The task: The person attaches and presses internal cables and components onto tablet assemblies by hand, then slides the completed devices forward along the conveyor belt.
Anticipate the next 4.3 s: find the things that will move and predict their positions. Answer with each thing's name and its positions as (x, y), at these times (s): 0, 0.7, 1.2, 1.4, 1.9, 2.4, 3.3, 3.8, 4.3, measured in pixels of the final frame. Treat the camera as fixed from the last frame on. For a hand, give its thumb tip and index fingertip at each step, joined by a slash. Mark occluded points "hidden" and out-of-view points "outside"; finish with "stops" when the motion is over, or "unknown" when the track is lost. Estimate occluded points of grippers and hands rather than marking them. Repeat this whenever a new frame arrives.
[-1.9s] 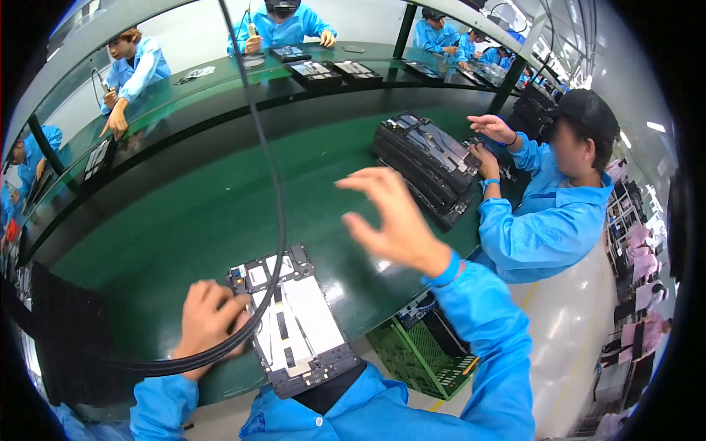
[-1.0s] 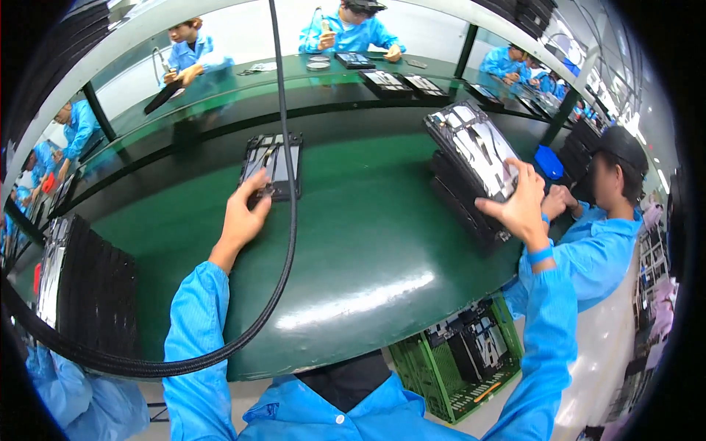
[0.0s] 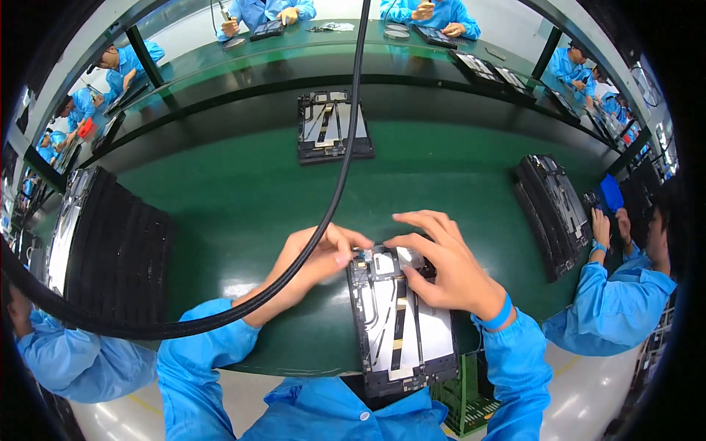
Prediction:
open tablet assembly on black foam pad: (402, 318) (403, 298) (405, 296) (406, 297) (406, 299) (406, 288) (413, 287) (419, 289) (424, 287)
left hand: (339, 260)/(342, 257) (330, 309)/(353, 298) (335, 311)/(357, 298) (338, 310)/(357, 296) (340, 308)/(358, 292) (333, 269)/(360, 279) (362, 304)/(374, 296) (364, 316)/(375, 299) (378, 319)/(372, 311)
right hand: (408, 270)/(398, 248) (393, 269)/(400, 261) (394, 276)/(403, 268) (401, 284)/(408, 277) (408, 290)/(413, 282) (415, 296)/(417, 286) (418, 294)/(421, 284) (420, 294)/(423, 284) (428, 281)/(434, 273)

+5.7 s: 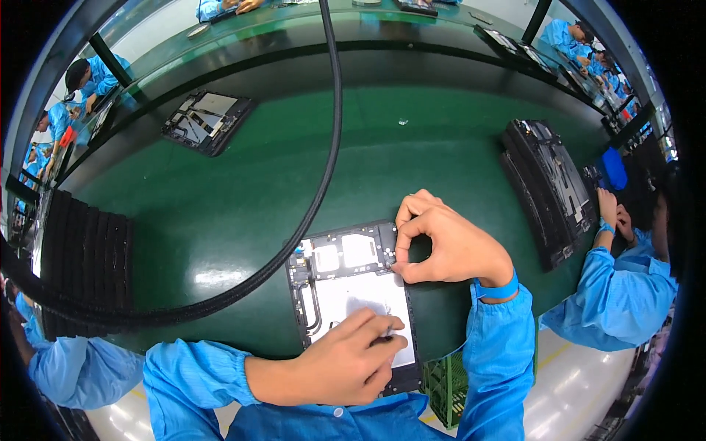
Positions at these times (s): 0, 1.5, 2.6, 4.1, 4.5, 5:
open tablet assembly on black foam pad: (353, 309) (374, 297) (398, 287) (435, 268) stops
left hand: (382, 355)/(402, 340) (387, 308)/(395, 287) (416, 296)/(410, 281) (396, 327)/(403, 308) (400, 305)/(401, 289) (399, 290)/(402, 275)
right hand: (405, 275)/(406, 262) (392, 256)/(396, 245) (429, 250)/(399, 185) (419, 283)/(422, 278) (416, 261)/(416, 256) (413, 254)/(413, 249)

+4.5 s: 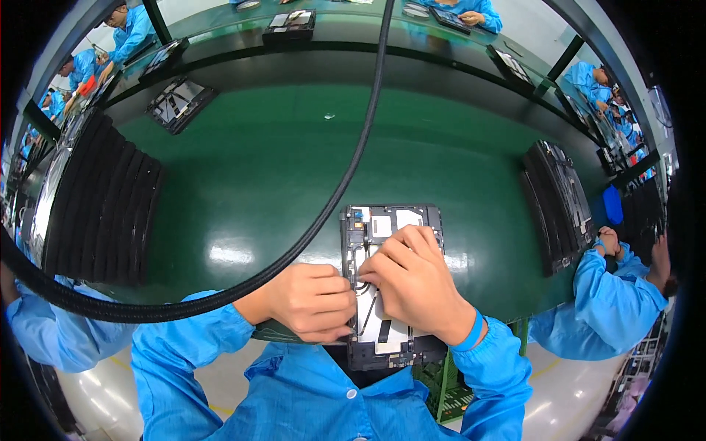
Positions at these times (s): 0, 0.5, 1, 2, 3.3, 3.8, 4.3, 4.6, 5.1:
open tablet assembly on black foam pad: (393, 287) (406, 281) (409, 275) (416, 260) (405, 253) (417, 272) (393, 108) (366, 96) (366, 96)
open tablet assembly on black foam pad: (566, 196) (566, 196) (566, 196) (566, 196) (566, 196) (566, 196) (562, 185) (514, 195) (365, 292)
left hand: (346, 324)/(350, 306) (348, 307)/(354, 291) (347, 300)/(354, 282) (347, 295)/(354, 267) (355, 264)/(366, 242) (371, 358)/(403, 352) (372, 149)/(388, 135) (368, 178)/(382, 152) (349, 225)/(359, 187)
right hand: (372, 278)/(370, 272) (371, 270)/(369, 264) (362, 260)/(365, 251) (364, 237)/(361, 223) (377, 232)/(368, 210) (495, 206)/(505, 177) (553, 221)/(580, 189) (504, 254)/(542, 203) (384, 296)/(392, 256)

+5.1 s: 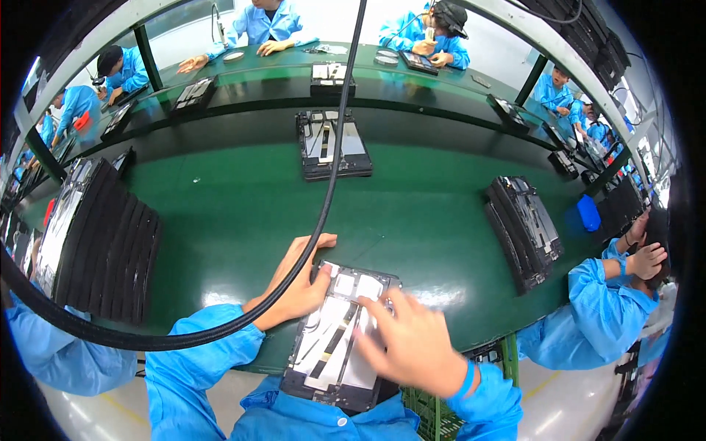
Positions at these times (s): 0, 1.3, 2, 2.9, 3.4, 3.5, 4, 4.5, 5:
open tablet assembly on black foam pad: (340, 336) (351, 345) (360, 344) (364, 344) (369, 344) (370, 344) (368, 345) (370, 341) (377, 340)
left hand: (321, 272)/(329, 236) (314, 311)/(349, 279) (307, 339)/(325, 321) (332, 344)/(333, 335) (369, 375)/(400, 346) (377, 378)/(406, 350) (382, 357)/(402, 338) (380, 356)/(398, 341) (385, 357)/(394, 344)
right hand: (358, 339)/(363, 301) (359, 316)/(370, 312) (367, 323)/(375, 318) (382, 324)/(387, 321) (410, 323)/(415, 315) (414, 323)/(418, 315) (422, 322)/(422, 317) (424, 318)/(421, 315) (418, 312)/(418, 306)

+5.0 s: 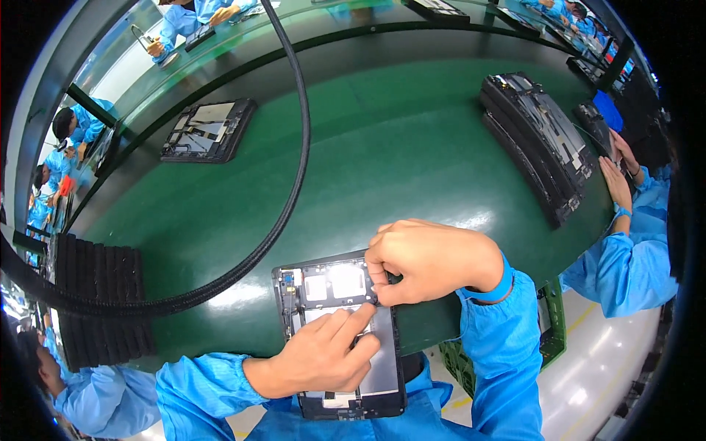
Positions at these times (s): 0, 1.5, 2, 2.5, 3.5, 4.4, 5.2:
open tablet assembly on black foam pad: (341, 336) (359, 319) (371, 313) (383, 306) (412, 284) (416, 276) (412, 275)
left hand: (357, 354)/(359, 341) (377, 325)/(374, 318) (392, 310)/(385, 303) (394, 300)/(397, 293) (355, 349)/(371, 330) (363, 327)/(372, 315) (355, 298)/(370, 283)
right hand: (386, 294)/(387, 284) (384, 274)/(387, 261) (415, 277)/(386, 233) (426, 268)/(398, 220) (388, 304)/(386, 299) (397, 279)/(387, 271) (395, 263)/(386, 257)

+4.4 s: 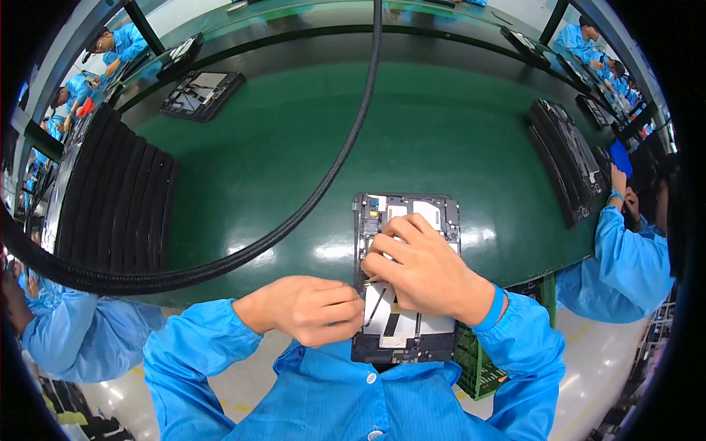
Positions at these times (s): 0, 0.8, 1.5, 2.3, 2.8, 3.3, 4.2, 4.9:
left hand: (342, 322)/(353, 312) (339, 290)/(357, 277) (334, 279)/(357, 266) (339, 270)/(361, 256) (337, 245)/(365, 232) (338, 244)/(369, 232) (337, 244)/(370, 230) (344, 257)/(368, 238)
right hand: (385, 277)/(376, 268) (387, 259)/(378, 252) (374, 241)/(376, 235) (374, 233)/(373, 224) (380, 223)/(375, 198) (385, 224)/(379, 196) (384, 224)/(384, 201) (474, 199)/(476, 161)

